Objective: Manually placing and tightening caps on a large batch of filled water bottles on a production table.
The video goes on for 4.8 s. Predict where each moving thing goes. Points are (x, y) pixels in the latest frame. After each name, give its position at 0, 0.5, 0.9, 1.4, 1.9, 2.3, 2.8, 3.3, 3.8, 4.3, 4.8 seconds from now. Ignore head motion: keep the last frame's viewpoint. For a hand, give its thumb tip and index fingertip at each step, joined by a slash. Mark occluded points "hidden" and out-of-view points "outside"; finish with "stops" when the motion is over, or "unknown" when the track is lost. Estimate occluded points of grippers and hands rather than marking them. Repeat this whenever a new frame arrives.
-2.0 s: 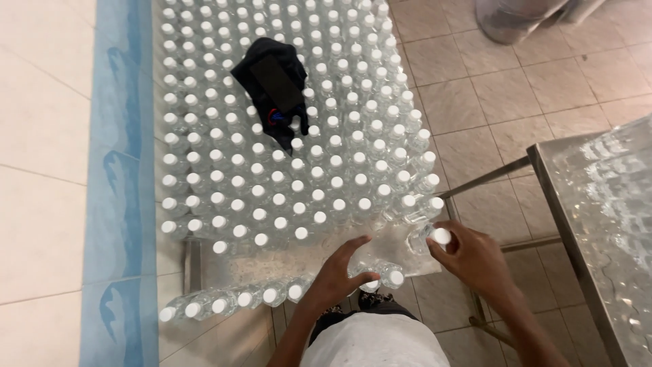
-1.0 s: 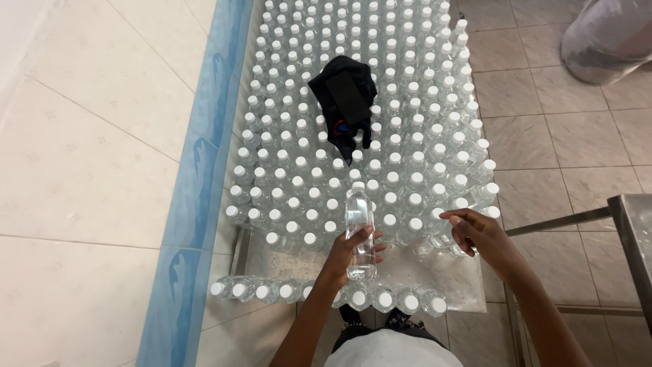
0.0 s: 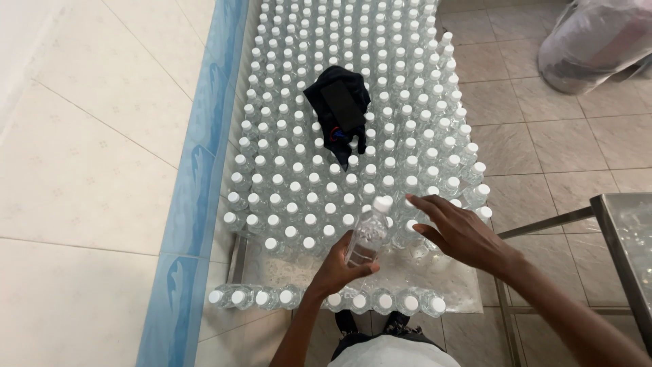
clear water bottle with white cap: (369, 234) (385, 261) (397, 281) (442, 286) (517, 299) (509, 302) (456, 301) stops
left hand: (379, 269)/(370, 239) (381, 294)/(382, 255) (377, 313)/(400, 289) (421, 307)/(436, 299) (499, 286)/(530, 276) (481, 320)/(495, 270) (429, 317)/(439, 296) (428, 316)/(437, 297) (432, 323)/(443, 297) (443, 315)/(442, 279) (369, 274)/(365, 257)
right hand: (415, 229)/(408, 202) (414, 242)/(431, 257) (430, 289)/(426, 257) (485, 262)/(477, 284) (559, 297)/(548, 327) (541, 324)/(544, 307) (457, 309)/(461, 295) (456, 314)/(452, 300) (454, 319)/(453, 287) (473, 245)/(485, 230) (448, 245)/(455, 229)

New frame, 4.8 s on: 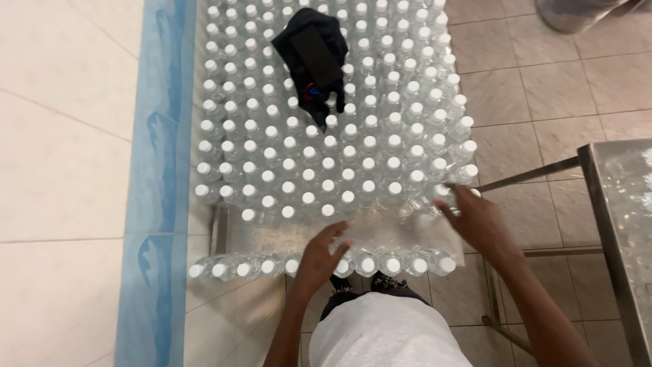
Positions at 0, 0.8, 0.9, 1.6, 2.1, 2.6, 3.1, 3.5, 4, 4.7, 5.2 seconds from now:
clear water bottle with white cap: (327, 214) (339, 222) (346, 219) (356, 203) (362, 204) (368, 231) (374, 236) (404, 225) (464, 253) (533, 265) (485, 256)
left hand: (351, 241)/(347, 224) (338, 254)/(319, 203) (351, 255)/(338, 192) (367, 202)/(370, 203) (376, 225)/(370, 199) (366, 266)/(372, 222) (362, 269)/(371, 227) (395, 259)/(408, 221) (437, 270)/(466, 261) (507, 270)/(546, 251) (459, 268)/(458, 244)
right hand: (432, 206)/(439, 189) (340, 227)/(346, 210) (355, 213)/(358, 192) (442, 188)/(437, 186) (415, 189)/(412, 171) (398, 212)/(401, 206) (409, 235)/(403, 212) (433, 219)/(444, 209) (533, 262)/(521, 259) (585, 275)/(565, 273) (492, 269)/(491, 252)

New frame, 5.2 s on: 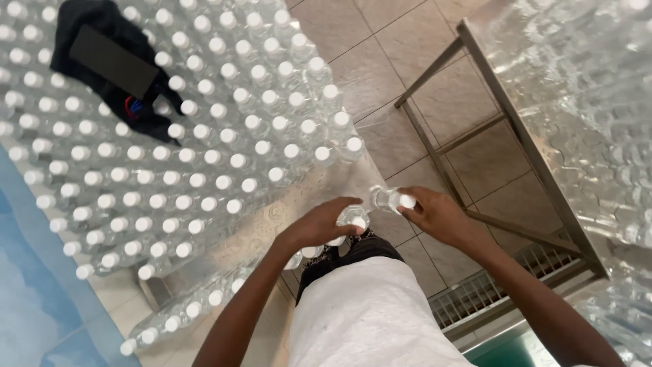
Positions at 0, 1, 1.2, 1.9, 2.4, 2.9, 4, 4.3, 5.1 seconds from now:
clear water bottle with white cap: (390, 200) (370, 208) (369, 217) (356, 228) stops
clear water bottle with white cap: (156, 270) (156, 270) (156, 270) (136, 269) (98, 324) (149, 257) (182, 269) (173, 287) (180, 356)
left hand: (364, 230)/(362, 199) (350, 233)/(345, 206) (324, 247)/(320, 218) (113, 366)/(114, 342) (118, 355)/(69, 302) (154, 262)/(164, 238) (177, 316)/(173, 265) (170, 331)/(179, 273) outside/(211, 355)
right hand: (401, 209)/(397, 191) (375, 229)/(366, 199) (374, 227)/(366, 201) (144, 277)/(138, 257) (98, 315)/(92, 293) (175, 208)/(182, 190) (188, 236)/(214, 238) (194, 275)/(183, 244) (159, 355)/(187, 310)

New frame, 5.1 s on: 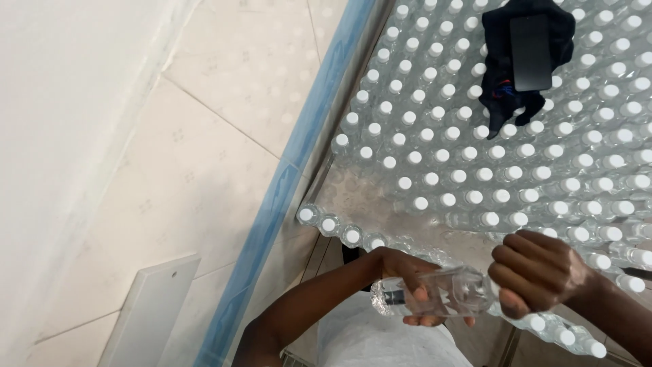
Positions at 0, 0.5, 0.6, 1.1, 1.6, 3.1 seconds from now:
clear water bottle with white cap: (438, 293) (396, 214) (391, 210) (339, 187) (317, 196) (319, 195)
left hand: (419, 297)/(468, 320) (395, 217)/(411, 191) (387, 207)/(405, 186) (347, 203)/(325, 167) (314, 225)/(301, 208) (320, 220)/(303, 204)
right hand: (503, 296)/(504, 277) (442, 188)/(451, 213) (436, 186)/(448, 215) (357, 186)/(358, 168) (320, 199)/(321, 188) (317, 201)/(318, 189)

